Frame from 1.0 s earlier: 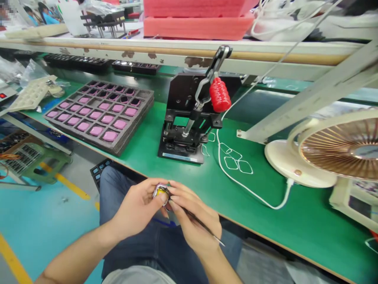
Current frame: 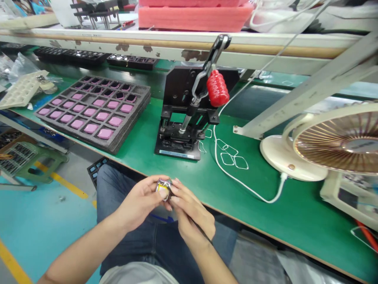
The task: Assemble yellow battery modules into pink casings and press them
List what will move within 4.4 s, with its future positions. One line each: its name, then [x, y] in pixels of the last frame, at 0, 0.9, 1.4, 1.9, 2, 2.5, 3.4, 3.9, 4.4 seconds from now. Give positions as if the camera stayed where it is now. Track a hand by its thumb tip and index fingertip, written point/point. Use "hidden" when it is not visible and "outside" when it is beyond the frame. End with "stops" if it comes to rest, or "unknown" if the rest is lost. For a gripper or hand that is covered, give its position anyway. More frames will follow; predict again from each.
black tweezers: [200, 229] outside outside outside outside outside outside [298, 274] [199, 248]
yellow battery module in casing: [164, 189] [163, 200] [175, 213] [191, 231] [189, 229] [185, 223] [182, 217] [194, 212] [177, 202]
right hand: [173, 203]/[170, 202] [331, 190]/[303, 179] outside outside outside outside outside [277, 234]/[274, 227] [186, 221]/[182, 217]

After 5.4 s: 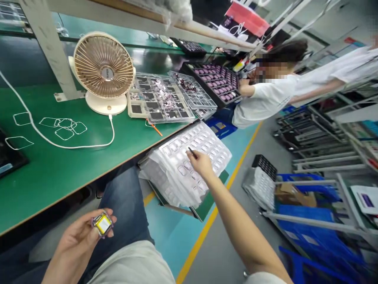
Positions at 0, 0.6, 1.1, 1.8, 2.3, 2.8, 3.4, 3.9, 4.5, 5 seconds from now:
black tweezers: [193, 153] [178, 141] [105, 206] [66, 250] [54, 273] outside [47, 260] [54, 222] [18, 227] hidden
yellow battery module in casing: [103, 224] [98, 222] [69, 239] [16, 262] [11, 267] [11, 268] [15, 263] [17, 263] outside outside
pink casing cover: hidden hidden [80, 212] [28, 247] [14, 262] [13, 263] [15, 260] [17, 261] outside outside
left hand: [99, 224]/[100, 211] [95, 231]/[99, 204] [67, 250]/[73, 219] [11, 273]/[13, 244] outside/[2, 253] [16, 282]/outside outside [26, 270]/outside outside outside
right hand: [182, 150]/[182, 157] [174, 146]/[178, 145] [81, 215]/[87, 213] [41, 260]/[25, 259] [37, 266]/[3, 275] [50, 259]/outside [32, 260]/[33, 256] [24, 247]/[47, 257] outside/[17, 250] unknown

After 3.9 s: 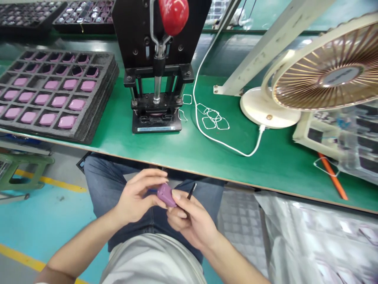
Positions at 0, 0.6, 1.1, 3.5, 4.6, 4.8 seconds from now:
black tweezers: [191, 192] [189, 181] hidden hidden [260, 124] [227, 154]
yellow battery module in casing: [166, 196] [157, 181] [153, 130] hidden hidden hidden
pink casing cover: [166, 194] [157, 181] [153, 129] hidden hidden hidden
red-handled press lever: [174, 13] [174, 13] outside [162, 4] stops
left hand: [168, 205]/[167, 183] [146, 176]/[160, 172] [153, 128]/[156, 125] [160, 119]/[159, 106] [106, 69]/[100, 62] [99, 64]/[96, 61]
right hand: [173, 191]/[173, 208] [173, 170]/[172, 190] unknown

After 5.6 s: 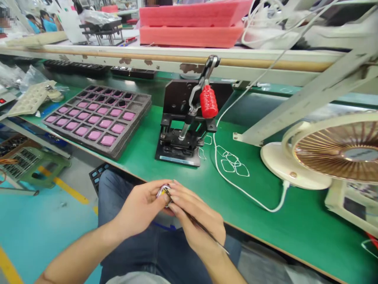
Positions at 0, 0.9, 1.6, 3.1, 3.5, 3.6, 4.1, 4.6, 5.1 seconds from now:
black tweezers: [204, 229] [210, 245] [292, 177] outside outside outside outside [214, 261] [206, 251]
yellow battery module in casing: [165, 193] [171, 199] [180, 200] hidden hidden hidden [198, 218] [186, 212] [184, 210]
left hand: [176, 194]/[178, 184] [180, 200]/[181, 186] [182, 197]/[185, 192] unknown
right hand: [174, 206]/[170, 198] [181, 212]/[178, 209] [263, 160]/[254, 167] outside outside outside outside [195, 229]/[194, 224] [187, 225]/[185, 220]

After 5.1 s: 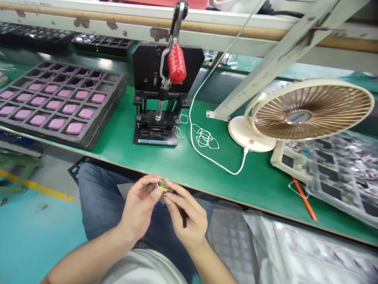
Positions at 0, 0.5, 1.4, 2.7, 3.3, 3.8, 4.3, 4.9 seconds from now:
black tweezers: [184, 217] [200, 221] outside [183, 229] [177, 234] [172, 219] [181, 196] hidden
yellow battery module in casing: [164, 186] [176, 204] [193, 230] [152, 203] [154, 204] [154, 200] [158, 203] [157, 146]
pink casing cover: hidden hidden hidden [159, 202] [156, 202] [155, 198] [158, 202] [157, 145]
red-handled press lever: [177, 64] [177, 64] [177, 64] [177, 64] [177, 64] [177, 64] [177, 64] outside
left hand: [162, 190]/[157, 182] [174, 208]/[171, 194] [194, 224]/[193, 213] [152, 214]/[155, 193] [154, 214]/[155, 192] [152, 196]/[153, 188] [146, 203]/[161, 195] [156, 145]/[159, 144]
right hand: [167, 199]/[164, 195] [172, 212]/[180, 202] outside [164, 215]/[160, 207] [163, 214]/[156, 206] [156, 208]/[159, 201] [160, 192]/[159, 211] outside

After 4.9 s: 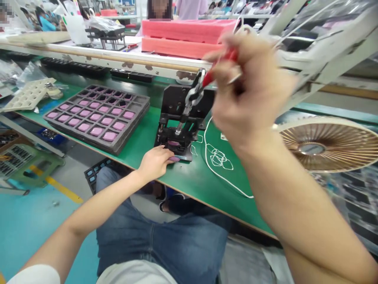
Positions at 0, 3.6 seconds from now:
red-handled press lever: [221, 65] [200, 106]
left hand: [174, 159]/[177, 159] [127, 94]/[126, 94]
right hand: [219, 64]/[210, 56] [217, 184]/[211, 184]

